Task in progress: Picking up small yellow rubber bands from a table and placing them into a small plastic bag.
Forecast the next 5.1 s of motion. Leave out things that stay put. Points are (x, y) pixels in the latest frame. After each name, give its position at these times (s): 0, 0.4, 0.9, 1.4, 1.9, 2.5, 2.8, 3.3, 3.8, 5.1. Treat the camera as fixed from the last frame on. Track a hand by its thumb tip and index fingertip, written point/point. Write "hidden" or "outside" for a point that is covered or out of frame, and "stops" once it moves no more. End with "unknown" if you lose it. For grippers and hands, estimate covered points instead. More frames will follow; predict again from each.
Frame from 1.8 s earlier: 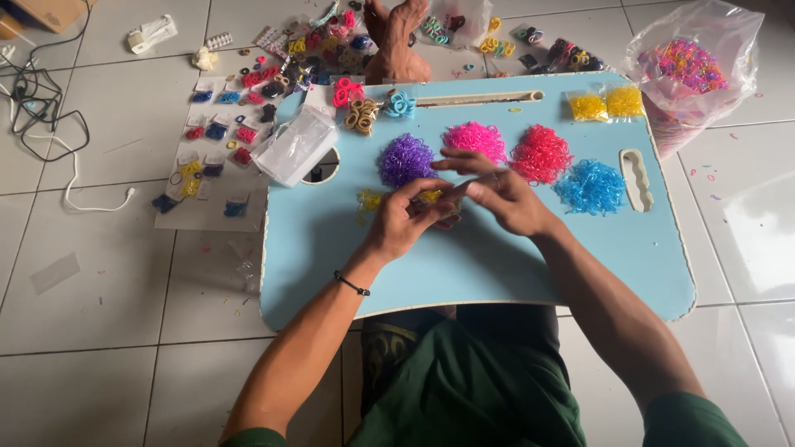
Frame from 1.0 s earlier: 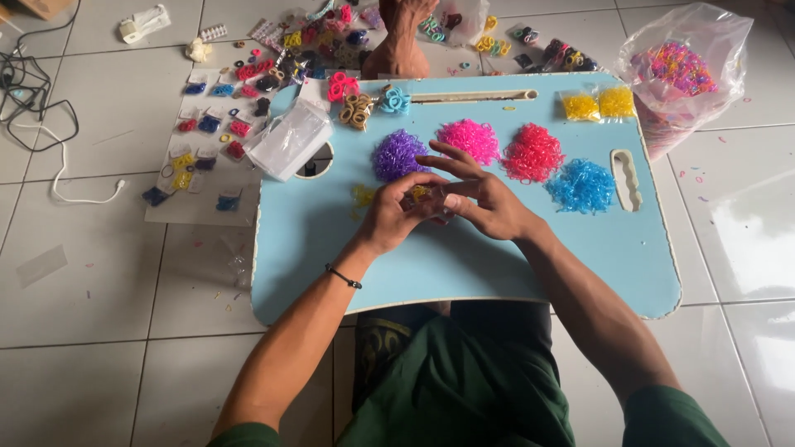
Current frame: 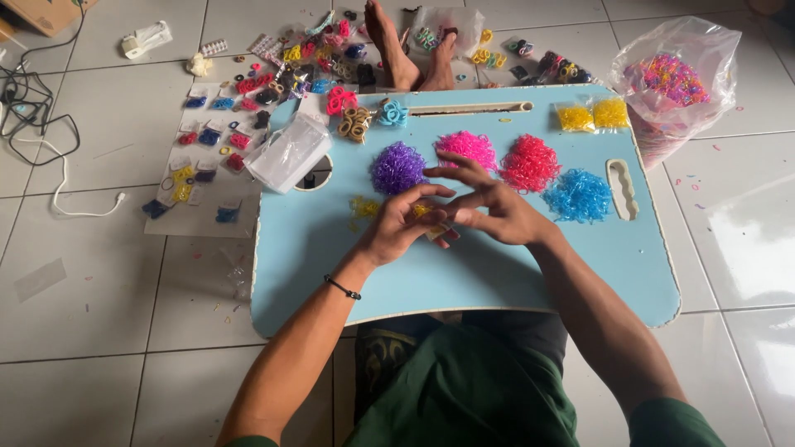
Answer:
small clear plastic bag: (429, 215) (426, 212) (470, 202) (455, 213) (453, 230) (457, 227) (457, 229) (456, 227) (462, 218) (458, 218)
pinch of yellow rubber bands: hidden hidden hidden hidden hidden (421, 229) (458, 239) hidden hidden hidden
left hand: (445, 217)/(452, 194) (430, 204)/(443, 184) (448, 212)/(445, 192) (360, 229)/(351, 214) (359, 225)/(357, 226) (420, 221)/(413, 224) (459, 222)/(449, 225) (470, 244)/(461, 232) (444, 232)/(444, 216) (359, 214)/(356, 218)
right hand: (451, 219)/(441, 225) (458, 220)/(463, 147) (464, 204)/(464, 179) (436, 237)/(443, 201) (435, 232)/(432, 209) (437, 234)/(436, 208) (436, 237)/(448, 216) stops

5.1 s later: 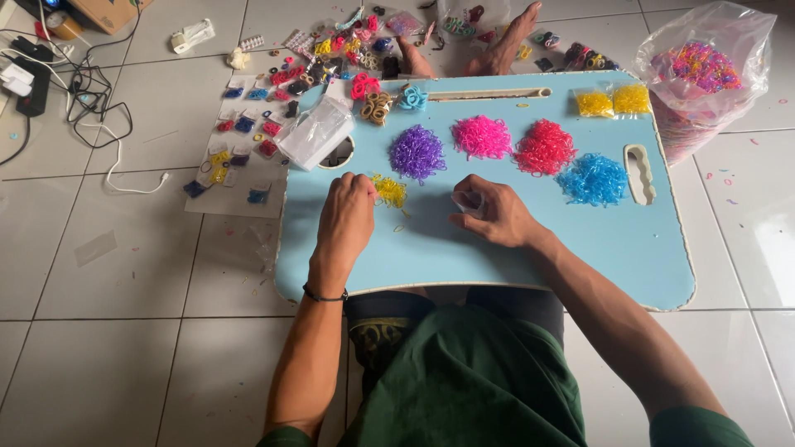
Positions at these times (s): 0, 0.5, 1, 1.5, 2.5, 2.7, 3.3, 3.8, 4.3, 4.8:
pinch of yellow rubber bands: hidden (390, 190) (475, 208) hidden hidden hidden hidden hidden hidden hidden
left hand: (375, 195)/(372, 199) (387, 191)/(385, 191) (474, 198)/(458, 204) (474, 212)/(469, 214) (395, 204)/(393, 201) (390, 203)/(386, 205) (386, 203)/(376, 199) (383, 197)/(380, 199) (478, 185)/(468, 188) (400, 202)/(394, 191)

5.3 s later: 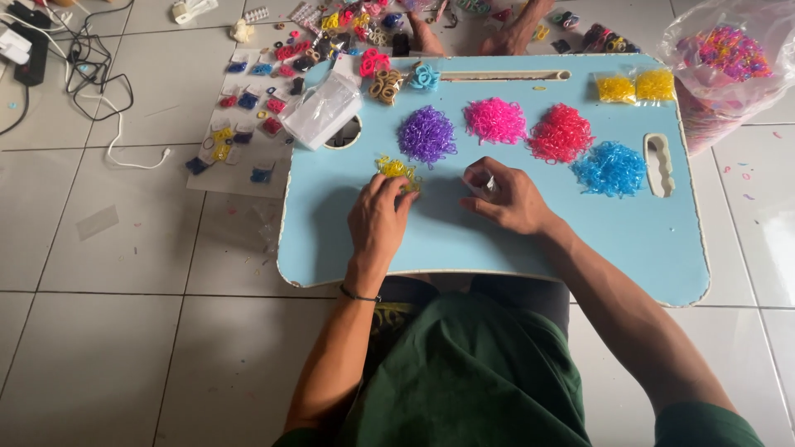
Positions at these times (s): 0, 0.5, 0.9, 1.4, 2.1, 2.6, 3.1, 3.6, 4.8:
small clear plastic bag: (483, 185) (484, 183) (481, 190) (470, 204) (464, 196) (470, 198) (475, 180) (439, 187) (460, 230)
pinch of yellow rubber bands: hidden (399, 172) (478, 182) hidden hidden hidden hidden hidden hidden
left hand: (417, 196)/(406, 185) (399, 176)/(396, 179) (474, 180)/(469, 180) (480, 189)/(465, 195) (453, 182)/(458, 194) (463, 196)/(466, 206) (489, 206)/(454, 154) (459, 197)/(461, 178) (471, 236)/(476, 218)
right hand: (465, 206)/(469, 183) (463, 204)/(468, 181) (461, 208)/(470, 184) (467, 232)/(466, 218) (469, 207)/(462, 198) (463, 211)/(457, 199) (473, 201)/(467, 185) (496, 182)/(496, 157) (481, 216)/(459, 219)

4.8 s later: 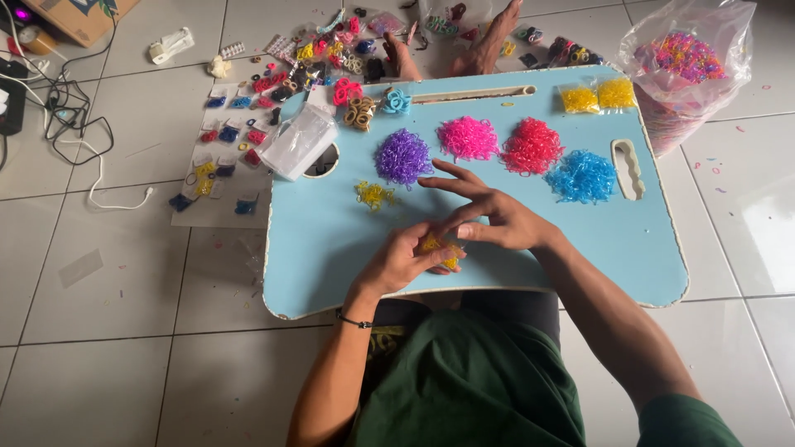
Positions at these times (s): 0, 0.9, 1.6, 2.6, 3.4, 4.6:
small clear plastic bag: (439, 250) (438, 247) (444, 254) (436, 232) (480, 202) (467, 200)
left hand: (451, 254)/(454, 235) (452, 248)/(457, 219) (462, 254)/(464, 220) (445, 237)/(442, 211) (393, 207)/(386, 198) (434, 178)/(432, 177)
right hand: (455, 235)/(436, 239) (452, 240)/(450, 253) (448, 248)/(434, 245) (455, 221)/(456, 219) (472, 194)/(461, 183) (449, 206)/(446, 196)

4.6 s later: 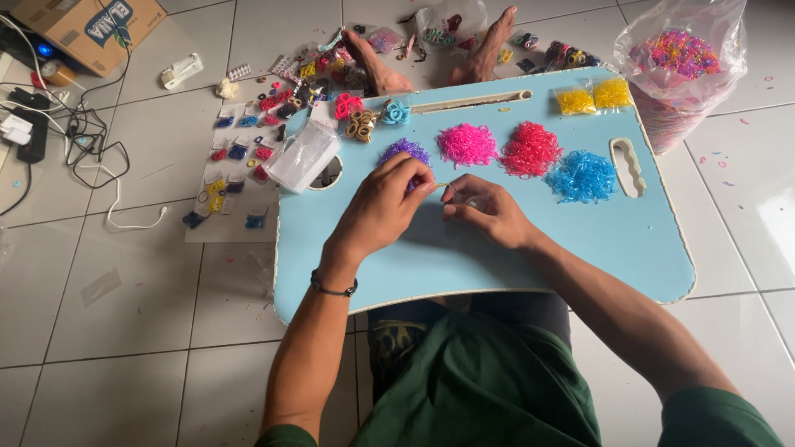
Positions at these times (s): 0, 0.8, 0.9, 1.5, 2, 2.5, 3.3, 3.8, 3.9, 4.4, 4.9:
pinch of yellow rubber bands: hidden hidden hidden hidden (375, 198) (470, 200) hidden hidden hidden hidden hidden
left hand: (429, 186)/(428, 185) (468, 192)/(474, 183) (453, 190)/(463, 169) (372, 221)/(368, 218) (373, 198)/(371, 199) (469, 187)/(458, 194) (358, 204)/(348, 192) (361, 221)/(357, 224) (358, 220)/(356, 224) (420, 178)/(416, 175) (469, 188)/(459, 196)
right hand: (448, 212)/(444, 203) (453, 218)/(456, 214) (444, 216)/(446, 207) (445, 213)/(441, 203) (443, 213)/(440, 203) (452, 218)/(455, 210) (477, 186)/(452, 185) (472, 192)/(449, 189) (473, 193)/(448, 189) (453, 214)/(441, 212) (447, 219)/(442, 222)

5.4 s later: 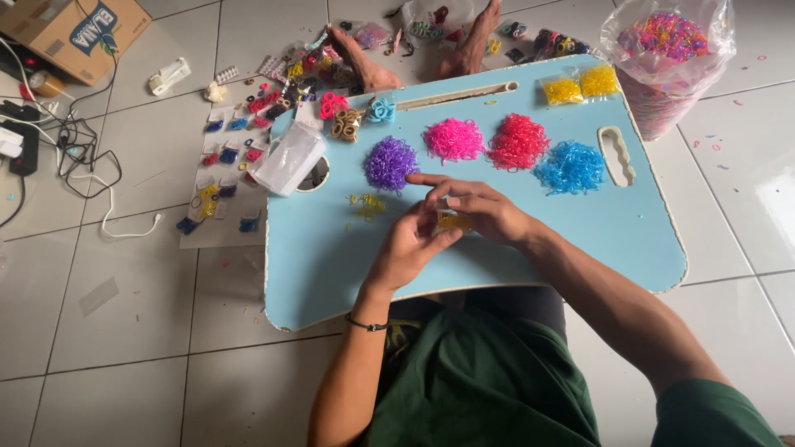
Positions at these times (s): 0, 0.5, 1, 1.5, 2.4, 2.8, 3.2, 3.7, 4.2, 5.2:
small clear plastic bag: (453, 220) (447, 238) (446, 241) (451, 242) (441, 238) (443, 248) (442, 245) (438, 250) (432, 242) (430, 243)
left hand: (461, 233)/(451, 218) (451, 252)/(446, 231) (451, 253)/(450, 237) (449, 252)/(448, 239) (444, 244)/(442, 228) (443, 243)/(444, 234) (438, 238)/(442, 232) (441, 242)/(445, 236) (443, 247)/(440, 232) (450, 251)/(443, 234)
right hand: (452, 204)/(426, 208) (456, 218)/(453, 233) (454, 226)/(443, 237) (454, 221)/(469, 238) (451, 223)/(451, 242) (448, 236)/(434, 247) (451, 228)/(452, 242) (447, 245)/(453, 250) (447, 233)/(459, 237) (444, 244)/(441, 245)

